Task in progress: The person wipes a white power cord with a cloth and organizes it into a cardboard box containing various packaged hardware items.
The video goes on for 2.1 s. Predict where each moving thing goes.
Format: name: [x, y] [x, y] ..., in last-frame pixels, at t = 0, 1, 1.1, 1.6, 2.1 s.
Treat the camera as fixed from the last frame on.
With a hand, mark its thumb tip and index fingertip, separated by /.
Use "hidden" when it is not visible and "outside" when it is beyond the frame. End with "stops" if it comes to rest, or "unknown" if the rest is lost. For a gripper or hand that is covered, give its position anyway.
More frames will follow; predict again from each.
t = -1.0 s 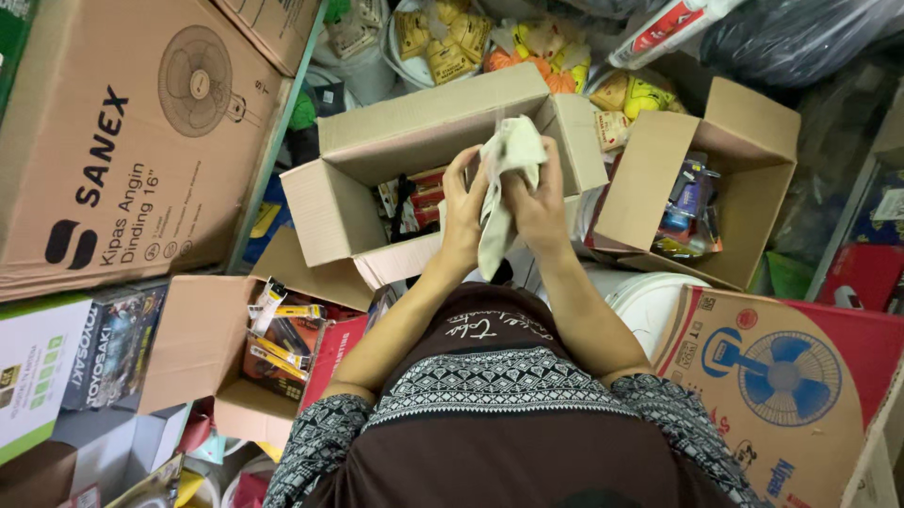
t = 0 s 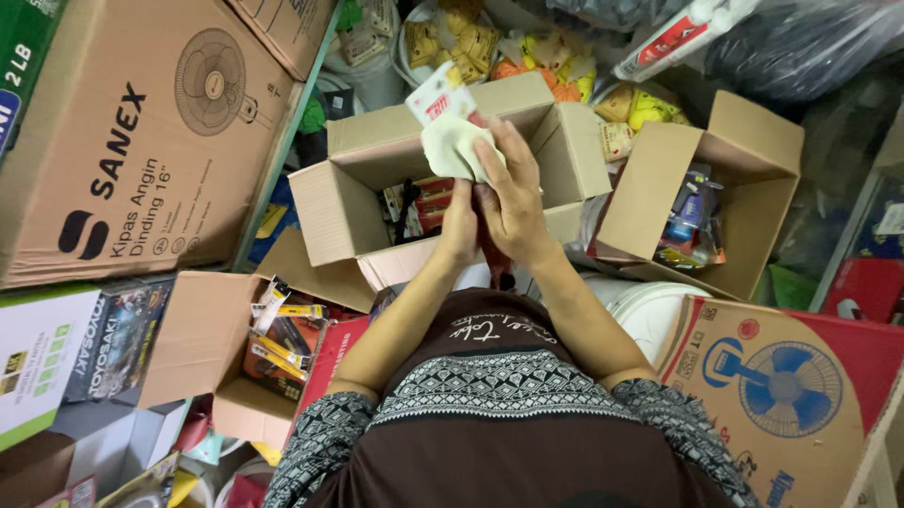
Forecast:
pale cream wiping cloth: [455, 147] [514, 164] [513, 182] [521, 199] [557, 229]
red and white TRM hardware package: [469, 172] [447, 137] [423, 119] [457, 140] [508, 196]
left hand: [460, 172]/[485, 154] [420, 132]/[469, 120] [400, 131]/[437, 99] [430, 138]/[491, 126] [486, 185]/[525, 183]
right hand: [483, 181]/[479, 140] [529, 208]/[523, 178] [528, 215]/[517, 191] [526, 208]/[522, 206] [570, 208]/[572, 184]

